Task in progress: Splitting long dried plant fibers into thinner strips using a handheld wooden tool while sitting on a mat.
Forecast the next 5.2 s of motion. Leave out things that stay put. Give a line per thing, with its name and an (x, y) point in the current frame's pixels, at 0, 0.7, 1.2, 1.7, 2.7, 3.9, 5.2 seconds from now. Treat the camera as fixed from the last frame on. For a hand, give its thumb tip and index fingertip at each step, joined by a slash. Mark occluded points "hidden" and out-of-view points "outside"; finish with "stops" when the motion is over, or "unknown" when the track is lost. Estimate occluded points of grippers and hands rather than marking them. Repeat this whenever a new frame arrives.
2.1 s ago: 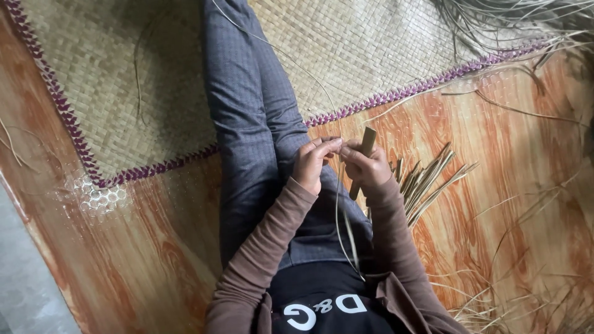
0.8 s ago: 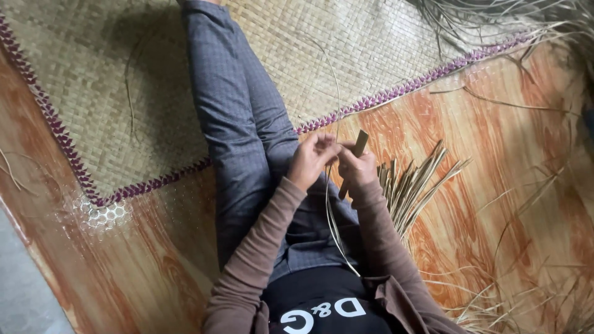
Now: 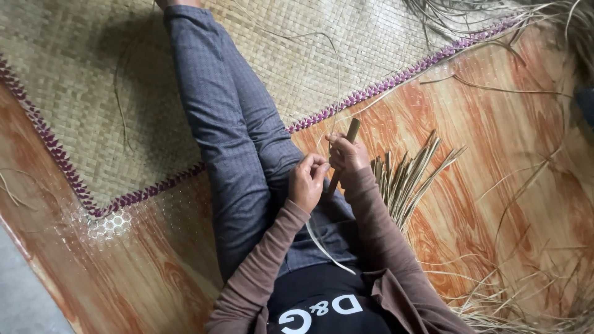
flat wooden splitting tool: (343, 157) (349, 153) (343, 159) (338, 160) (347, 178) (330, 179) (355, 171)
long thin dried fiber strip: (329, 158) (332, 166) (326, 158) (326, 161) (328, 162) (325, 165) (341, 163)
left hand: (329, 165)/(326, 165) (330, 191)/(328, 194) (316, 131)/(315, 135) (325, 148)/(325, 147) (321, 126)/(320, 131) (326, 140)/(328, 142) (341, 163)/(338, 166)
right hand: (331, 139)/(334, 141) (334, 138)/(333, 142) (326, 157)/(323, 158) (327, 155)/(323, 162) (333, 176)/(331, 181) (321, 178)/(324, 173) (353, 147)/(350, 150)

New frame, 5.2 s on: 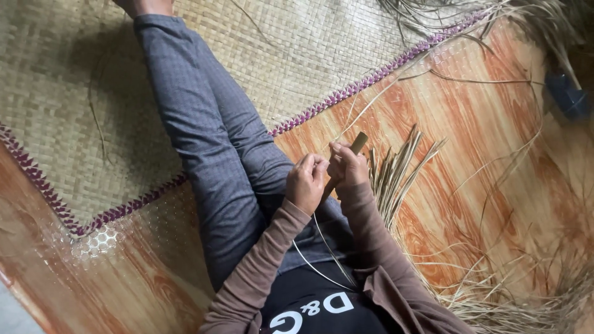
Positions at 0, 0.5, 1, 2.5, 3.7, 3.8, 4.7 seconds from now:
flat wooden splitting tool: (342, 169) (393, 185) (334, 169) (334, 158) (330, 170) (329, 171) (335, 177)
long thin dried fiber strip: (328, 162) (364, 187) (317, 167) (324, 172) (312, 166) (312, 166) (312, 174)
left hand: (327, 162)/(325, 166) (339, 199)/(339, 202) (319, 182)/(311, 182) (321, 200)/(320, 207) (313, 162)/(312, 164) (312, 166)/(310, 169) (311, 171)/(313, 172)
right hand: (338, 146)/(336, 149) (382, 160)/(382, 167) (322, 150)/(324, 154) (327, 133)/(332, 141) (317, 152)/(316, 153) (316, 152)/(315, 154) (317, 161)/(316, 164)

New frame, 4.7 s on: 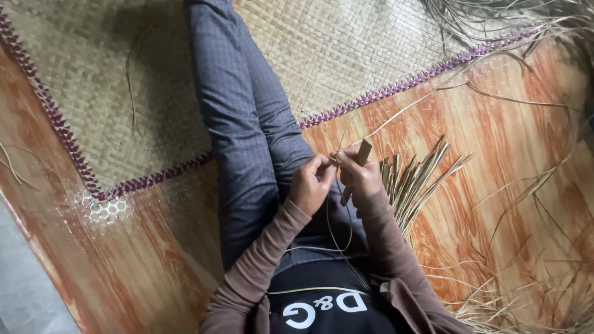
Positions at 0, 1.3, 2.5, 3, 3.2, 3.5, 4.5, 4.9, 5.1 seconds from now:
flat wooden splitting tool: (355, 173) (355, 167) (352, 159) (345, 165) (349, 173) (352, 160) (355, 160) (350, 167) (347, 170)
long thin dried fiber strip: (333, 167) (331, 170) (332, 166) (331, 159) (331, 159) (335, 159) (330, 151) (331, 152) (333, 156)
left hand: (332, 165)/(334, 165) (329, 142)/(329, 143) (335, 145)/(336, 145) (331, 133)/(332, 137) (328, 128)/(329, 130) (336, 135)/(337, 142) (330, 145)/(331, 143) (332, 150)/(331, 151) (335, 155)/(333, 156)
right hand: (339, 155)/(338, 158) (338, 154)/(336, 156) (339, 151)/(334, 157) (335, 165)/(336, 164) (335, 174)/(336, 174) (338, 155)/(335, 158) (345, 138)/(345, 137) (338, 145)/(336, 145) (341, 148)/(339, 148)

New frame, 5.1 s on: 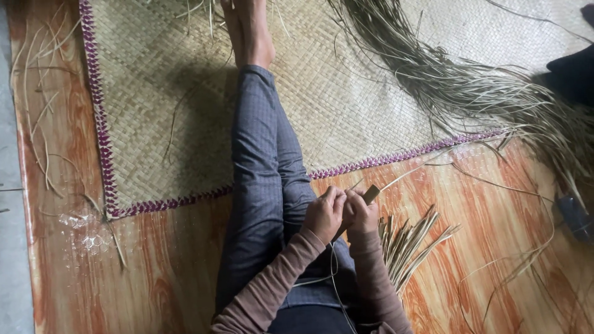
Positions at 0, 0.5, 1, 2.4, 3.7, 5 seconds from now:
flat wooden splitting tool: (354, 213) (357, 212) (357, 202) (365, 203) (358, 206) (351, 197)
long thin dried fiber strip: (343, 199) (343, 218) (341, 216) (345, 215) (345, 216) (339, 211)
left hand: (345, 197)/(343, 199) (340, 215)/(339, 216) (334, 227)/(334, 230) (336, 226)/(334, 230) (342, 194)/(341, 194) (338, 183)/(335, 183)
right hand: (350, 193)/(348, 193) (351, 192)/(351, 192) (355, 180)/(354, 180) (350, 187)/(350, 188) (345, 202)/(341, 205) (334, 187)/(332, 190)

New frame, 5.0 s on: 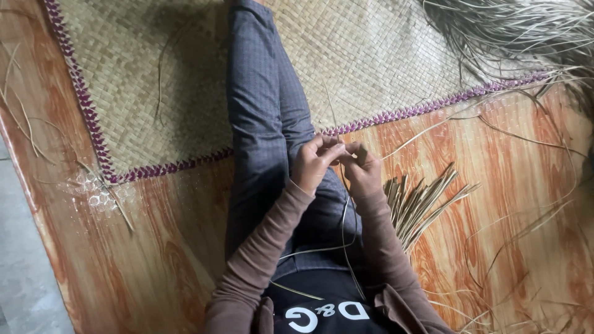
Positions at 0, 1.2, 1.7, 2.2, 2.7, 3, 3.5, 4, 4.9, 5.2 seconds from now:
flat wooden splitting tool: (358, 161) (340, 203) (362, 186) (357, 166) (358, 169) (356, 170) (355, 167) (354, 175) stops
long thin dried fiber strip: (344, 176) (325, 174) (322, 178) (326, 172) (341, 170) (340, 169) (337, 170) (342, 161) stops
left hand: (344, 145)/(341, 145) (326, 132)/(326, 130) (330, 134)/(330, 135) (336, 145)/(336, 141) (337, 147)/(338, 146) (337, 150)/(338, 147) (333, 141)/(334, 143) (342, 162)/(340, 160) stops
right hand: (339, 151)/(337, 153) (329, 203)/(327, 201) (349, 179)/(340, 178) (336, 154)/(337, 152) (342, 155)/(341, 157) (340, 155)/(339, 155) (335, 157)/(336, 155) (349, 153)/(352, 158) stops

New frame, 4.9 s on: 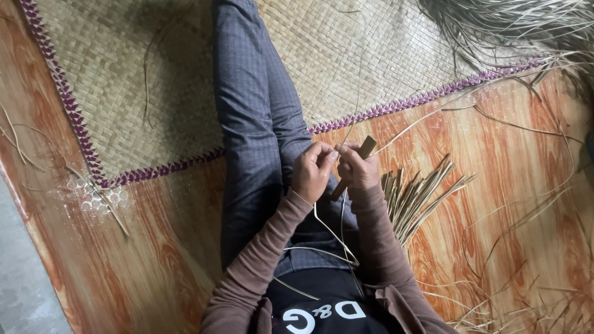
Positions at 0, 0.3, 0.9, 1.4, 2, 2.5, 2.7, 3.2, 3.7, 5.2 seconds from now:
long thin dried fiber strip: (336, 156) (336, 158) (332, 159) (335, 160) (336, 176) (340, 171) (339, 170) (336, 169) (334, 163) (340, 159)
left hand: (336, 153)/(335, 156) (336, 153)/(336, 156) (333, 154)/(333, 157) (334, 159)/(334, 162) (332, 188)/(333, 193) (338, 147)/(336, 146) (332, 141)/(330, 143) (335, 152)/(333, 150) (331, 142)/(330, 142) (338, 159)/(339, 159)
right hand: (342, 148)/(343, 150) (341, 148)/(343, 152) (339, 147)/(336, 151) (340, 149)/(337, 149) (340, 148)/(339, 146) (340, 155)/(339, 154) (337, 157)/(336, 157) (333, 156)/(330, 158) (331, 157)/(328, 165) (349, 148)/(348, 146)

